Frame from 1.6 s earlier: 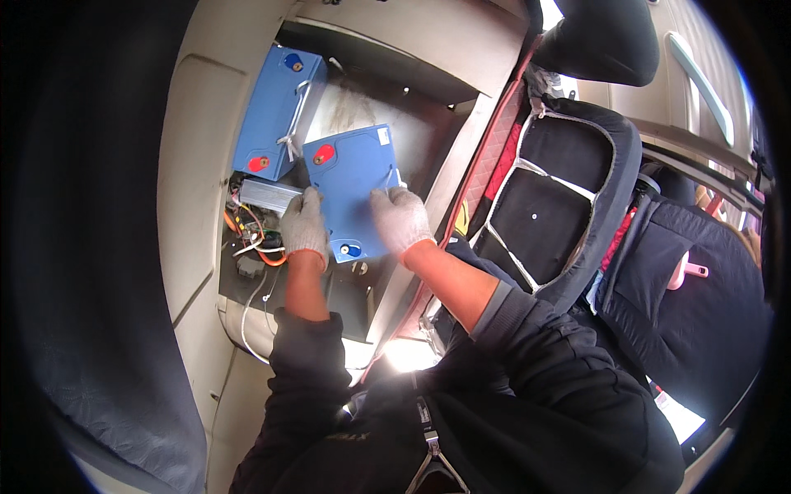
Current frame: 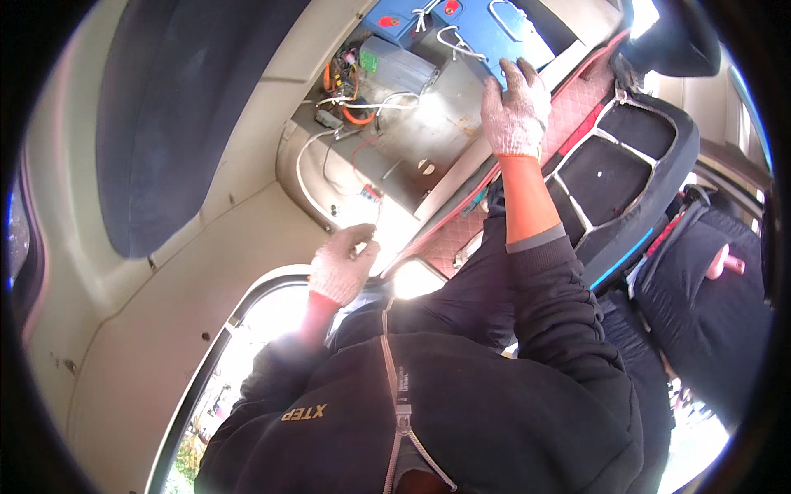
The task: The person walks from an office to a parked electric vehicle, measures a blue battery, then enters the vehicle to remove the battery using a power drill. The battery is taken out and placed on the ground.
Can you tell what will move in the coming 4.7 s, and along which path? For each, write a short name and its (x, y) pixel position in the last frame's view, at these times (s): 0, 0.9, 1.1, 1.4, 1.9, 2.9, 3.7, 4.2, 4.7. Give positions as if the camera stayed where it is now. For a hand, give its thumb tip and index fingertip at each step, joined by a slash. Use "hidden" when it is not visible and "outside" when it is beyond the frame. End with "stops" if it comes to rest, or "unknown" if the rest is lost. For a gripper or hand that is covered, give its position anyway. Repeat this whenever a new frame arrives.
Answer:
blue battery with rope handles: (492, 33) (451, 119) (451, 119) (451, 119) (451, 119) (451, 119) hidden hidden hidden
left hand: (372, 245)/(365, 228) (302, 315)/(278, 290) (305, 321)/(282, 291) (308, 321)/(288, 287) (324, 330)/(325, 294) (314, 359)/(328, 347) (287, 351)/(301, 341) (291, 346)/(295, 332) (339, 359)/(343, 347)
right hand: (492, 81)/(505, 61) (499, 388)/(513, 390) (494, 404)/(508, 406) (465, 401)/(482, 405) (382, 394)/(399, 400) (244, 321)/(246, 316) (203, 274)/(204, 270) (233, 360)/(234, 357) (262, 353)/(263, 351)

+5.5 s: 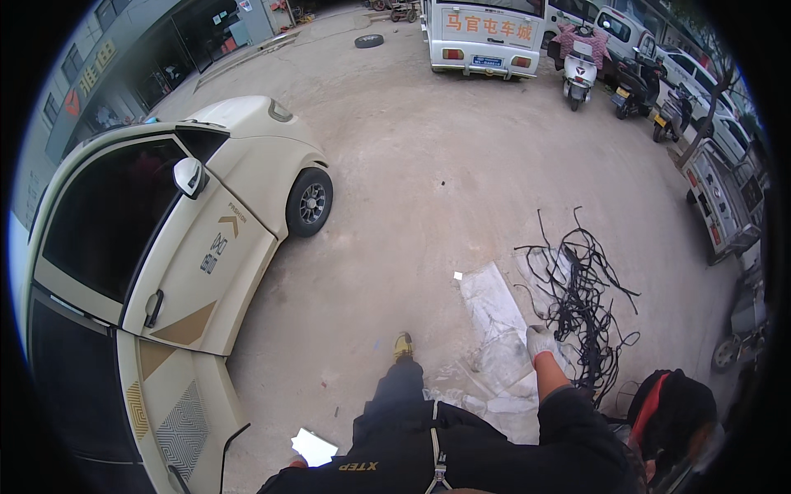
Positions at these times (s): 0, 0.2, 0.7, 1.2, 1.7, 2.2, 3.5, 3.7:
left hand: (312, 461)/(306, 454) (316, 396)/(314, 394) (320, 157)/(318, 168) (331, 199)/(328, 208) (321, 59)/(319, 65) (318, 105)/(319, 110) (284, 16)/(283, 17) outside
right hand: (530, 331)/(530, 330) (515, 280)/(517, 283) (506, 267)/(511, 270) (428, 90)/(432, 96) (439, 113)/(442, 115) (379, 42)/(379, 43) (339, 1)/(340, 1) outside

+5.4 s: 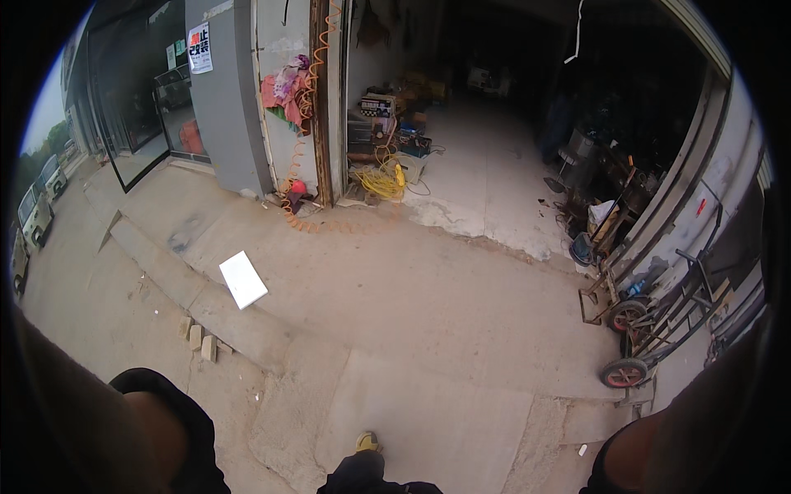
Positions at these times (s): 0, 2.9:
coiled yellow extension cord: (379, 183) (400, 109)
right hand: (679, 443)/(725, 385) (420, 115)/(419, 114)

